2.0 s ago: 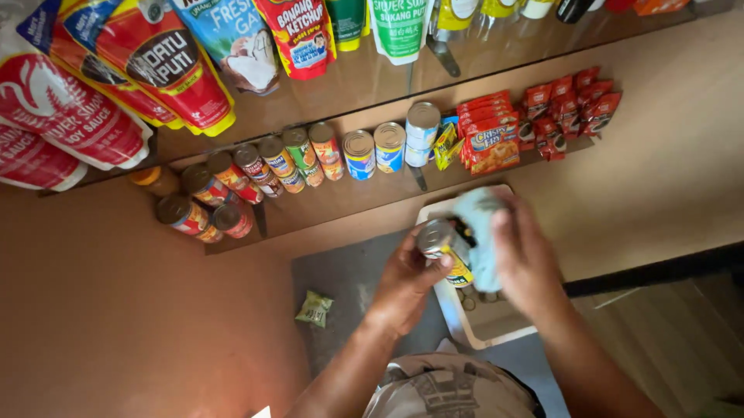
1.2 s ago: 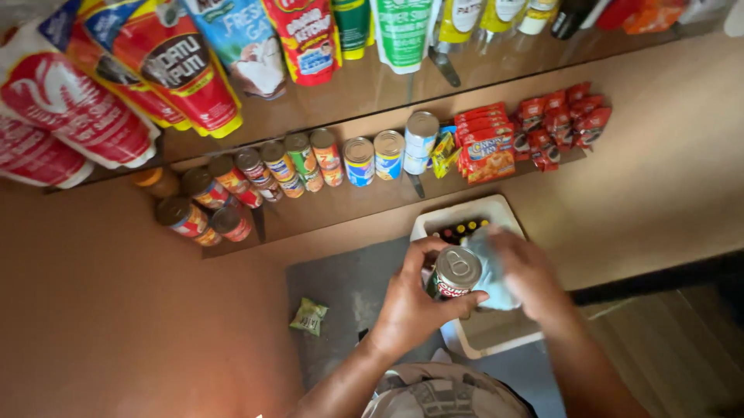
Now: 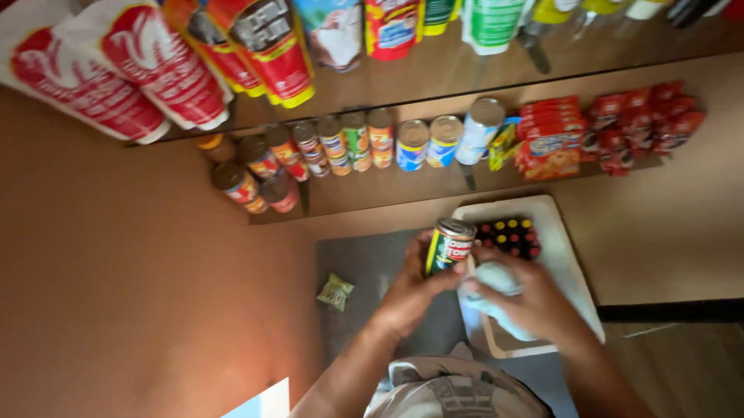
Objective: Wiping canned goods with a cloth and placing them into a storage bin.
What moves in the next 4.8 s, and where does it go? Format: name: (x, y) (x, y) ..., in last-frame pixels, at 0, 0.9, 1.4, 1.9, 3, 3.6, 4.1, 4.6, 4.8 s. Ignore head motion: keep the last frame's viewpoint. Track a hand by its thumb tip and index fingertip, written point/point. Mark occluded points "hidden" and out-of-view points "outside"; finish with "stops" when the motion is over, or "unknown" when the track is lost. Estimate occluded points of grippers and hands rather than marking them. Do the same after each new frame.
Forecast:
light blue cloth: (494, 290) (324, 190) (313, 189) (313, 190) (527, 343) (520, 303) (528, 309) (554, 316) (569, 298)
dark green and yellow can: (450, 247) (307, 183) (300, 184) (301, 182) (311, 183) stops
green and orange Fresca can: hidden (518, 307) (518, 307) (518, 307) (518, 307) (520, 305) (520, 302) (532, 293) (556, 286)
left hand: (462, 272)/(448, 241) (319, 210)/(302, 181) (312, 208)/(300, 192) (293, 187)/(282, 179) (463, 307)/(465, 305) (491, 307)/(492, 301) (513, 294)/(512, 283) (542, 306)/(532, 284) (570, 314)/(546, 277)
right hand: (471, 288)/(475, 258) (309, 196)/(313, 169) (302, 196)/(309, 171) (303, 194)/(315, 182) (518, 337)/(532, 334) (515, 303)/(529, 300) (521, 311)/(533, 302) (553, 301)/(559, 284) (564, 297)/(574, 274)

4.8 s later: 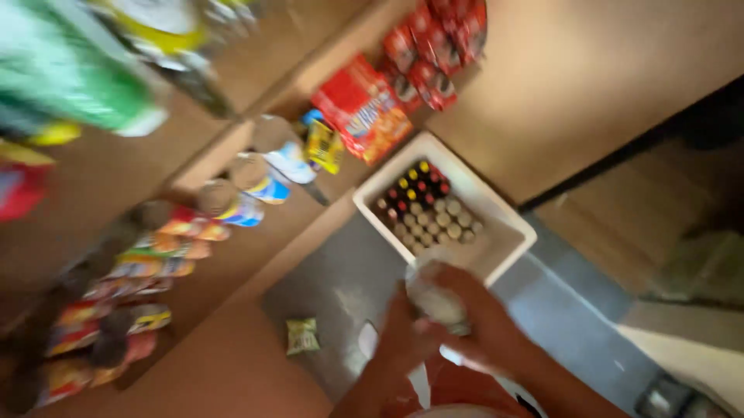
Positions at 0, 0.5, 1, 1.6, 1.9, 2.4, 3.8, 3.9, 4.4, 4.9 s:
light blue cloth: (439, 302) (379, 342) (341, 327) (387, 289) (358, 403) (432, 345) (210, 339) (202, 339) (177, 293) (179, 289)
green and orange Fresca can: (425, 290) (392, 312) (342, 344) (326, 310) (315, 353) (346, 370) (165, 307) (158, 303) (154, 296) (154, 291)
left hand: (450, 314)/(416, 281) (421, 341)/(408, 315) (299, 290)/(325, 281) (300, 297)/(297, 277) (326, 358)/(322, 300) outside/(376, 350) (186, 323)/(153, 297) (180, 325)/(153, 303) (138, 334)/(106, 319) (139, 325)/(109, 318)
right hand: (433, 307)/(435, 268) (358, 374)/(361, 340) (337, 343)/(333, 319) (395, 233)/(377, 249) (339, 369)/(332, 309) (386, 285)/(371, 292) (161, 332)/(154, 292) (154, 329)/(150, 289) (165, 321)/(169, 273) (168, 309)/(171, 273)

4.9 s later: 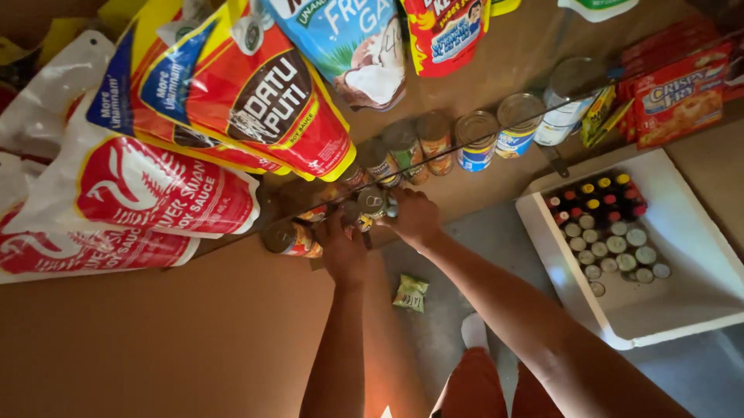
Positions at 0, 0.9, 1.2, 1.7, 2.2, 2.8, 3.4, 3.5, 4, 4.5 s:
light blue cloth: (393, 209) (612, 315) (676, 319) (639, 271) (668, 294) outside outside outside outside outside
green and orange Fresca can: (644, 275) (644, 275) (644, 275) (645, 273) (640, 283) outside (702, 280) (688, 280) (714, 243) outside
left hand: (357, 227)/(340, 211) (561, 304)/(564, 292) (603, 296)/(605, 287) (618, 288)/(617, 279) (648, 293)/(645, 258) outside/(732, 292) (708, 251)/(712, 246) (685, 254)/(731, 237) outside/(685, 206) outside
right hand: (379, 223)/(391, 193) (597, 312)/(608, 299) (666, 312)/(680, 302) (625, 275)/(644, 265) (653, 292)/(663, 275) outside outside (740, 325)/outside outside outside

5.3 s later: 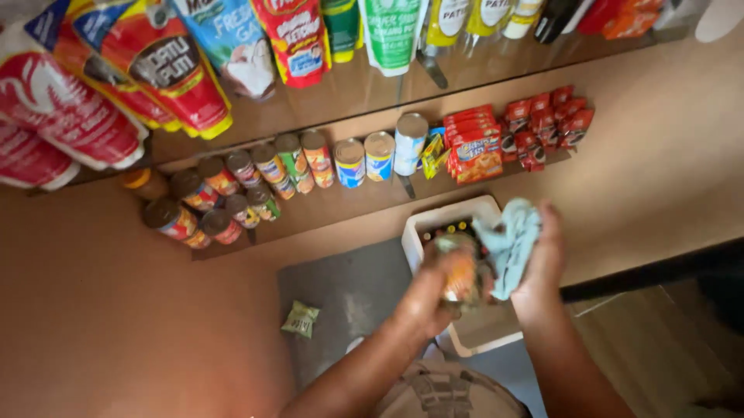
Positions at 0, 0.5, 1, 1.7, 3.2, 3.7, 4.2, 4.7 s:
light blue cloth: (509, 244) (462, 265) (486, 307) (489, 307) (435, 298) (359, 259) (320, 225) (302, 193)
green and orange Fresca can: (458, 273) (434, 260) (457, 272) (455, 274) (392, 249) (320, 225) (292, 193) (288, 188)
left hand: (469, 248)/(477, 247) (419, 238)/(431, 239) (468, 292)/(463, 236) (459, 291)/(458, 238) (409, 264)/(372, 233) (323, 238)/(303, 210) (286, 219)/(275, 192) (271, 205)/(248, 185)
right hand: (549, 206)/(519, 211) (479, 225)/(474, 233) (473, 229)/(454, 250) (465, 233)/(440, 246) (406, 283)/(408, 247) (323, 254)/(327, 213) (287, 212)/(295, 184) (287, 202)/(297, 177)

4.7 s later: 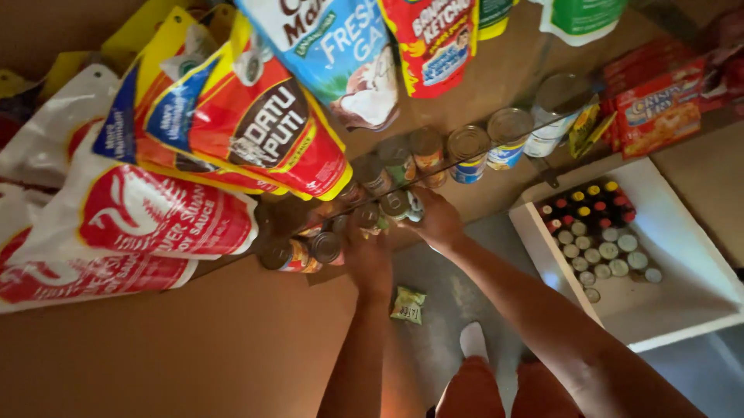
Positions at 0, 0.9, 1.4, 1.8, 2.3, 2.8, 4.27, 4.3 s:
light blue cloth: (415, 209) (535, 277) (693, 375) (672, 279) (647, 272) outside (635, 262) (653, 238)
green and orange Fresca can: (652, 275) (652, 275) (652, 275) (652, 275) (639, 270) (701, 296) (589, 296) (598, 307)
left hand: (383, 230)/(354, 212) (462, 279)/(446, 264) (591, 307)/(591, 288) (618, 291)/(616, 278) (601, 293)/(596, 281) (721, 311)/(690, 282) (564, 264)/(592, 259) (578, 271)/(602, 261)
right hand: (399, 223)/(406, 190) (517, 271)/(536, 246) (681, 341)/(702, 342) (659, 281)/(679, 272) (639, 274)/(656, 268) (709, 303)/(706, 281) (668, 201)/(642, 208) (690, 171)/(656, 186)

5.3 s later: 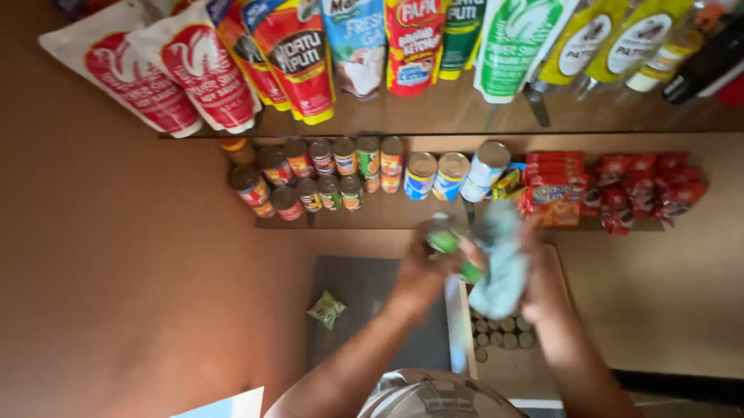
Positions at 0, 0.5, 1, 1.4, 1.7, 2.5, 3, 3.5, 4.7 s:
light blue cloth: (500, 265) (492, 315) (474, 291) (430, 298) (402, 277) (380, 239) (380, 235) (388, 243) (505, 357)
green and orange Fresca can: (451, 250) (451, 278) (425, 275) (388, 256) (391, 235) (375, 191) (373, 188) (372, 192) hidden
left hand: (466, 253)/(447, 226) (452, 307)/(463, 254) (434, 291)/(422, 246) (388, 266)/(379, 232) (378, 249)/(375, 208) (348, 191)/(346, 176) (350, 196)/(347, 176) (351, 203)/(345, 179) (475, 332)/(480, 329)
right hand: (523, 231)/(497, 233) (480, 270)/(443, 276) (468, 254)/(460, 264) (403, 283)/(407, 252) (378, 250)/(389, 228) (367, 205)/(388, 185) (371, 201)/(384, 191) (376, 213)/(391, 188) (495, 357)/(507, 353)

